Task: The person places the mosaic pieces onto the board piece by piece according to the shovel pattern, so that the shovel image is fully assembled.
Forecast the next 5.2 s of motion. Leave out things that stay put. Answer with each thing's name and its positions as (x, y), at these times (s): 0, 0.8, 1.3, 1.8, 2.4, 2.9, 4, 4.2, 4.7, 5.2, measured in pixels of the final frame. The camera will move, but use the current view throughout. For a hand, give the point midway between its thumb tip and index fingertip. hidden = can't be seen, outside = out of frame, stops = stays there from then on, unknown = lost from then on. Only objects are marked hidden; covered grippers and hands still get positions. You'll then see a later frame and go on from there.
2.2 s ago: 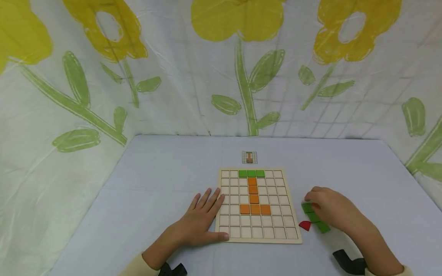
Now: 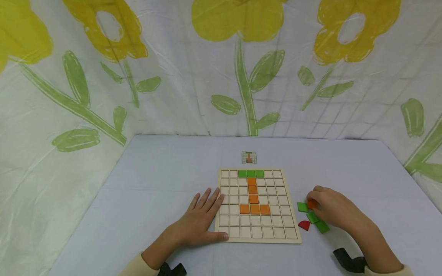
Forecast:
orange square tile: (311, 205) (311, 204) (297, 207) (279, 211) (264, 219) (255, 222) stops
right hand: (308, 208) (306, 208) (292, 212) (275, 216) (260, 220) (252, 224) (299, 211) (298, 212) stops

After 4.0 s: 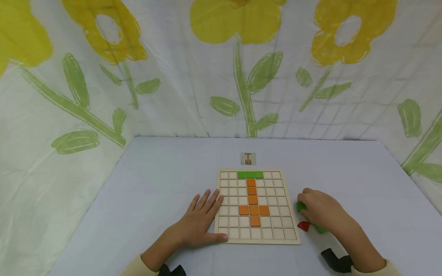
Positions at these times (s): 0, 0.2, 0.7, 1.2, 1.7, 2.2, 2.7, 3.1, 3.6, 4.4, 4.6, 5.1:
green square tile: (301, 207) (300, 206) (299, 206) (299, 205) (293, 206) (284, 209) (274, 211) (266, 213) (258, 216) (246, 220) (244, 221) (243, 222)
right hand: (298, 211) (297, 212) (296, 211) (295, 209) (289, 211) (280, 214) (271, 216) (263, 216) (255, 220) (244, 223) (243, 224) (242, 227)

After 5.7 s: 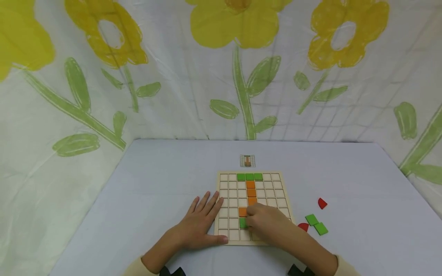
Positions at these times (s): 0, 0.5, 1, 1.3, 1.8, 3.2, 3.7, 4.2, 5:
green square tile: (311, 220) (312, 220) (312, 220) (311, 219) (309, 219) (286, 218) (277, 219) (269, 222) (264, 222)
right hand: (246, 228) (282, 231) (308, 227) (305, 225) (305, 222) (283, 222) (275, 221) (267, 223) (264, 228)

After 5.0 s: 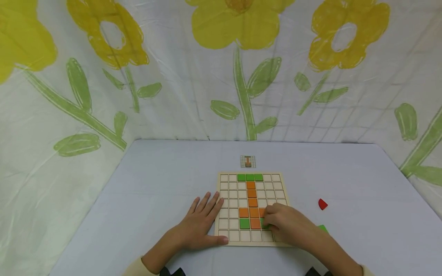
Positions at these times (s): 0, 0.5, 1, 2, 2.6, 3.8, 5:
green square tile: (323, 228) (321, 229) (319, 230) (314, 228) (306, 224) (267, 231) (254, 238)
right hand: (264, 229) (290, 231) (310, 233) (309, 232) (298, 228) (265, 234) (250, 243)

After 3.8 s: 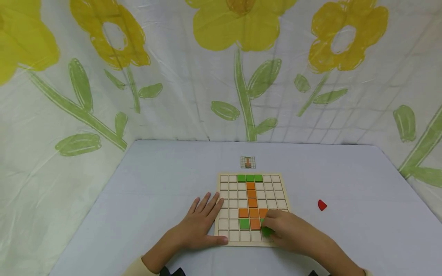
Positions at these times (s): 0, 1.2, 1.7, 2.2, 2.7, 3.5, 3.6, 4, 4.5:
green square tile: (267, 232) (254, 238) (256, 237) stops
right hand: (265, 234) (250, 243) (256, 243) (282, 236) (299, 232) (296, 230) (299, 230) (298, 228) (298, 225)

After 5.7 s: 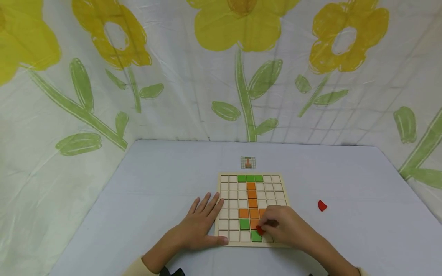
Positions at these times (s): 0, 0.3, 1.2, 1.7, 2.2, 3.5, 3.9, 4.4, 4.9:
red quarter-circle tile: (260, 230) (253, 236) (242, 236) (243, 233) (244, 234) stops
right hand: (256, 230) (251, 236) (238, 242) (238, 239) (240, 239) (241, 241) (246, 243) (311, 207) (315, 203)

